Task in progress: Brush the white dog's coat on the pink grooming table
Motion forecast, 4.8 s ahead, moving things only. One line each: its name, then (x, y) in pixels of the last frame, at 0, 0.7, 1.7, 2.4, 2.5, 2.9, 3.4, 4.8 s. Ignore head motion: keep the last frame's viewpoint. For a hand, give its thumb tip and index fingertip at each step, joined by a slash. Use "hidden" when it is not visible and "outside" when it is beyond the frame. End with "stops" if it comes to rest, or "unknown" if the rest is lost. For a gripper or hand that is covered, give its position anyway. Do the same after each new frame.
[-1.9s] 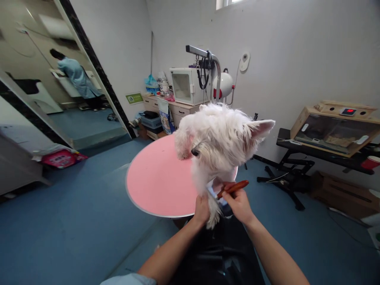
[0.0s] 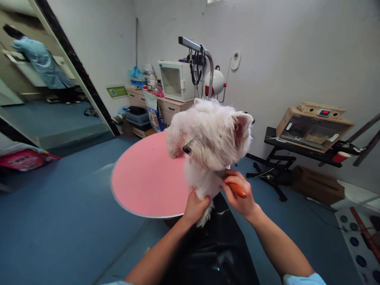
orange-handled slicker brush: (230, 184) (215, 185) (210, 189) (235, 181) (217, 183) (245, 191) (216, 222) (176, 249)
fluffy white dog: (207, 146) (207, 145) (206, 147) (211, 146) (213, 144) (214, 146) (215, 148) (209, 148)
left hand: (209, 197)/(210, 192) (211, 198)/(211, 192) (207, 202)/(207, 194) (208, 200)/(211, 190) (209, 200)/(212, 189) (207, 197)/(209, 184) (209, 188)/(206, 193) (201, 168)/(201, 161)
right hand: (221, 187)/(220, 186) (218, 189)/(218, 188) (216, 186)/(217, 186) (223, 182)/(224, 181) (222, 182)/(223, 182) (233, 193)/(235, 193) (216, 212)/(217, 214) (172, 263)/(172, 257)

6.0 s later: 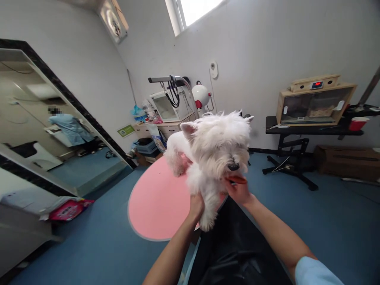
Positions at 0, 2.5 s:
fluffy white dog: (209, 156) (201, 160)
right hand: (224, 183)/(223, 184) (231, 182)/(234, 181)

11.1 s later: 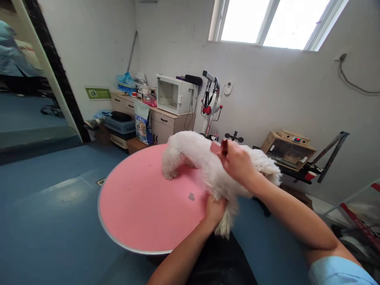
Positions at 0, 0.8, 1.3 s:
orange-handled slicker brush: (222, 148) (218, 154) (197, 153)
right hand: (216, 159)/(216, 157) (216, 162)/(216, 157) (207, 169)/(203, 162)

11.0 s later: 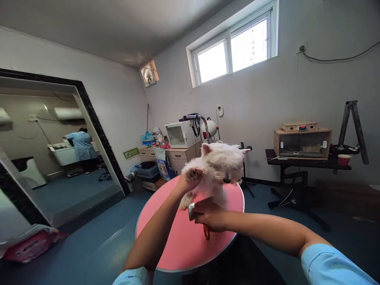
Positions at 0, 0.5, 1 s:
orange-handled slicker brush: (201, 218) (202, 197) (219, 230)
fluffy white dog: (213, 171) (207, 169) (202, 168)
right hand: (196, 212)/(193, 211) (195, 197)/(197, 198) (213, 224)/(208, 232)

